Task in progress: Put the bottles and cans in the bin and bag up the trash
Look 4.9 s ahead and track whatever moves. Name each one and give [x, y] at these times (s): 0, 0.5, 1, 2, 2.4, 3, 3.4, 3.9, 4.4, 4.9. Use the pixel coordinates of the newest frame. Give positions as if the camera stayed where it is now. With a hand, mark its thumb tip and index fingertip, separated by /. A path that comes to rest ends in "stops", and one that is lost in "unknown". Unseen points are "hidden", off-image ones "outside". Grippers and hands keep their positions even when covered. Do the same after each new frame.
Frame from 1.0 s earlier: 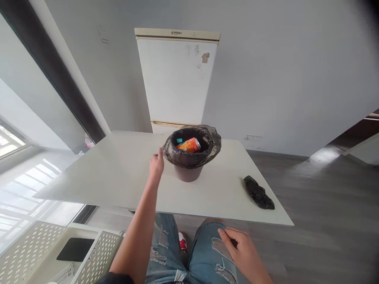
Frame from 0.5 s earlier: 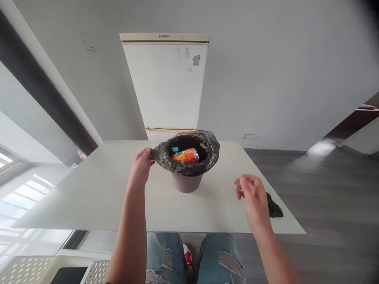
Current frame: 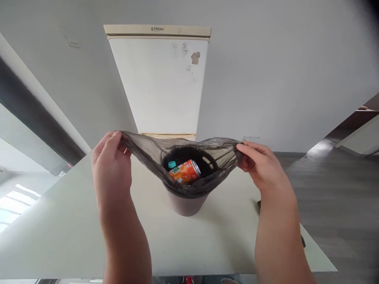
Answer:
black trash bag with rubbish: [185, 166] [193, 165] [190, 165] [194, 163] [194, 168] [194, 172] [197, 170] [199, 170] [198, 173] [196, 170]
left hand: [123, 136]/[120, 151] [110, 144]/[112, 147] [151, 159]/[146, 152] [178, 139]/[181, 141] [196, 149]/[201, 158] [196, 152]/[200, 152] [200, 150]/[197, 147] [198, 154]/[203, 152] [196, 149]/[191, 162] [192, 148]/[196, 150]
right hand: [237, 146]/[245, 160] [264, 149]/[267, 158] unknown

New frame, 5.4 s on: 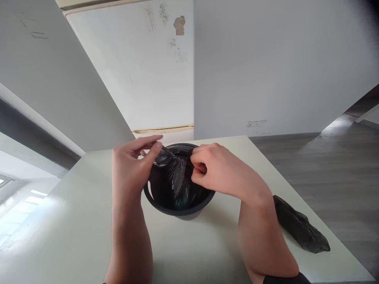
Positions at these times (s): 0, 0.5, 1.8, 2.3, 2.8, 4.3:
black trash bag with rubbish: [178, 176] [181, 173] hidden hidden [263, 200] [252, 198]
empty black trash bag: [300, 226] [300, 226] [300, 226] [300, 226] [300, 226] outside
left hand: [162, 144]/[163, 139] [159, 145]/[156, 136] [145, 148]/[155, 140] unknown

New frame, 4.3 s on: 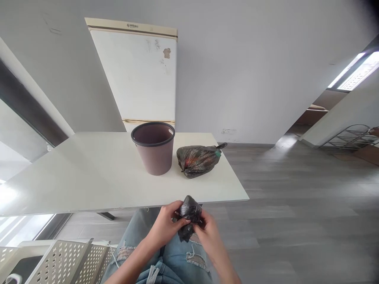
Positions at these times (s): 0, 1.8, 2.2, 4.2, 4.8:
empty black trash bag: [188, 215] [151, 240] [170, 226] [158, 213] [167, 223]
left hand: [185, 216]/[185, 210] [128, 216]/[149, 202] [133, 232]/[141, 217] [109, 195]/[116, 194] [115, 209]/[115, 204]
right hand: [192, 219]/[192, 215] [167, 225]/[169, 229] [197, 218]/[194, 215] [212, 217]/[216, 207] [196, 220]/[198, 223]

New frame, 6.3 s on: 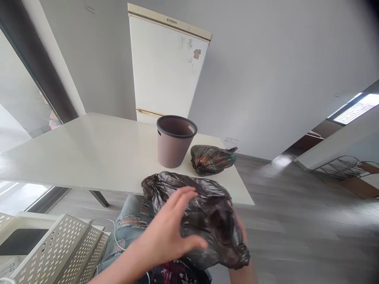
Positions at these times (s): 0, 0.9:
empty black trash bag: [198, 215] [166, 215]
left hand: [195, 230]/[197, 195] [201, 230]/[203, 210]
right hand: [226, 204]/[212, 203] [195, 218]/[191, 211]

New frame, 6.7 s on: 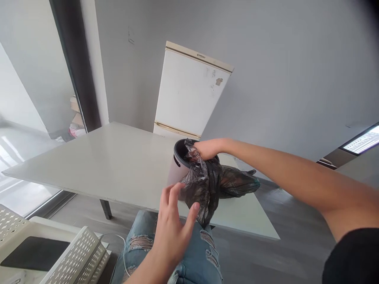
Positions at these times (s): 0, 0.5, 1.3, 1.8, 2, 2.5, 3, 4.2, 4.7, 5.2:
black trash bag with rubbish: [236, 181] [236, 181] [236, 181] [236, 181] [236, 181] [236, 181] [236, 181] [240, 193] [202, 171] [199, 163]
empty black trash bag: [200, 180] [198, 163] [195, 154] [191, 155] [188, 155] [184, 157] [187, 144] [232, 147] stops
mauve plastic bin: [179, 166] [179, 166] [179, 166] [179, 166] [179, 166] [179, 166] [190, 160] [225, 157] stops
left hand: [192, 202]/[187, 186] [173, 145]/[177, 140] [155, 159]/[169, 157] [159, 159]/[170, 144] [165, 164]/[173, 159] [159, 172]/[162, 169] [151, 173]/[154, 172] [150, 174]/[154, 173] [186, 171]/[185, 163] [183, 154]/[184, 155]
right hand: [193, 164]/[197, 163] [229, 154]/[218, 151] [242, 176]/[244, 189] [227, 161]/[216, 151] [211, 158]/[212, 163] [224, 161]/[222, 158] [199, 152]/[199, 149] [244, 182]/[244, 177] [203, 164]/[201, 167] [209, 172]/[203, 170]

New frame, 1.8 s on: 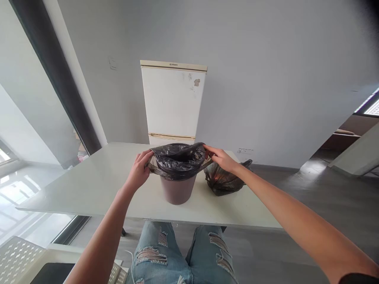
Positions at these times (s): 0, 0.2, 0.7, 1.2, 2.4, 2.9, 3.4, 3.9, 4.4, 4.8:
black trash bag with rubbish: [225, 179] [225, 179] [225, 179] [225, 179] [229, 187] [190, 173] [189, 165] [190, 158] [190, 155] [190, 154]
empty black trash bag: [179, 159] [178, 160] [176, 163] [175, 149] [222, 142] stops
mauve plastic bin: [178, 181] [178, 181] [178, 181] [179, 164] [218, 154] stops
left hand: [147, 170]/[154, 154] [155, 173]/[163, 167] [152, 182]/[156, 179] [147, 184]/[151, 182] [146, 186]/[151, 184] [178, 176]/[178, 168] [176, 160]/[177, 160] [190, 172]/[192, 170] [179, 161]/[181, 163] [186, 165]/[187, 163]
right hand: [212, 158]/[200, 150] [197, 158]/[200, 162] [207, 159]/[205, 157] [185, 155]/[184, 153] [239, 175]/[239, 169] [194, 166]/[194, 168] [203, 172]/[197, 171] [197, 169]/[195, 170] [196, 166]/[195, 163] [200, 163]/[198, 165]

